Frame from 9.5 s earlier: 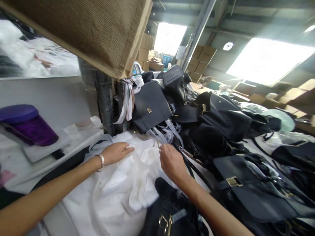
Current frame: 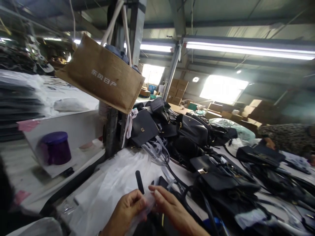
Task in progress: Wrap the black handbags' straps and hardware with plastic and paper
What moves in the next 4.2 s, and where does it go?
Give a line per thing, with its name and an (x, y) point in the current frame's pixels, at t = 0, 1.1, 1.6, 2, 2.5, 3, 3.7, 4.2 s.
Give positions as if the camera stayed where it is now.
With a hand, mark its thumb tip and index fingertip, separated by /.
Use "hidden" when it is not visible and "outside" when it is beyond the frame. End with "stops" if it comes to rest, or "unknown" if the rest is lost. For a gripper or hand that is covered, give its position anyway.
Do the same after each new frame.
black handbag with gold zipper and straps: (165, 220) outside outside outside outside outside outside outside
translucent plastic strap sleeve: (147, 203) (129, 220) (123, 230) (136, 216) (116, 193) (110, 197) (119, 215) (119, 215)
left hand: (147, 198)/(145, 208) (132, 215)/(133, 223) (132, 218)/(129, 232) (142, 208)/(139, 223) (144, 189)/(143, 197) (125, 201)/(128, 199) outside outside
right hand: (156, 194)/(149, 191) (155, 217)/(154, 222) (154, 231)/(151, 213) (138, 233)/(139, 201) (143, 199)/(142, 190) (143, 196)/(144, 194) (143, 195)/(142, 189) (122, 221)/(124, 228)

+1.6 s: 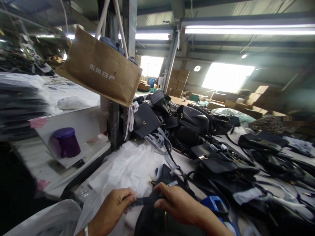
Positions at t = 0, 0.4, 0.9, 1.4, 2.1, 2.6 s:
black handbag with gold zipper and straps: (160, 218) (169, 218) (166, 218) (167, 223) (165, 222) (161, 216)
translucent plastic strap sleeve: (132, 206) (142, 196) (124, 179) (119, 181) (128, 195) (128, 195)
translucent plastic strap sleeve: hidden hidden hidden hidden (120, 222) (122, 209)
left hand: (139, 195)/(137, 207) (147, 189)/(145, 200) (148, 174)/(148, 181) (132, 183)/(135, 182) (125, 213)/(123, 229) (118, 215)/(124, 226)
right hand: (158, 205)/(155, 192) (145, 208)/(145, 184) (148, 182)/(146, 175) (148, 180)/(149, 179) (148, 179)/(147, 175) (130, 196)/(133, 202)

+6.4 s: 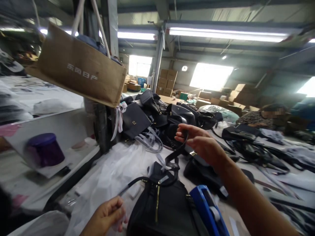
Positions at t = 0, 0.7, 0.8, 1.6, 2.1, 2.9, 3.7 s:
black handbag with gold zipper and straps: (160, 206) (156, 190) (155, 192) (145, 212) (146, 219) (154, 221) (158, 205)
translucent plastic strap sleeve: (121, 220) (107, 203) (108, 206) (102, 224) (102, 232) outside (117, 231)
left hand: (127, 205)/(124, 214) (112, 196)/(118, 193) (111, 199)/(115, 202) (109, 213)/(111, 218) (107, 222)/(105, 228) (113, 227)/outside (122, 215)/(120, 228)
right hand: (189, 138)/(182, 128) (145, 211)/(136, 205) (138, 210)/(133, 204) (136, 198)/(135, 201) (142, 200)/(141, 207) (137, 226)/(134, 212) (134, 214)/(133, 212)

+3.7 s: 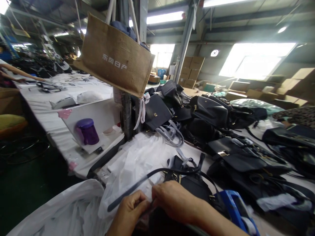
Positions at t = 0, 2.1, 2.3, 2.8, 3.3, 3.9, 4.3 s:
black handbag with gold zipper and straps: (185, 200) outside outside outside outside outside hidden
translucent plastic strap sleeve: (144, 211) hidden outside outside outside hidden hidden
right hand: (160, 201)/(158, 199) outside outside outside outside outside unknown

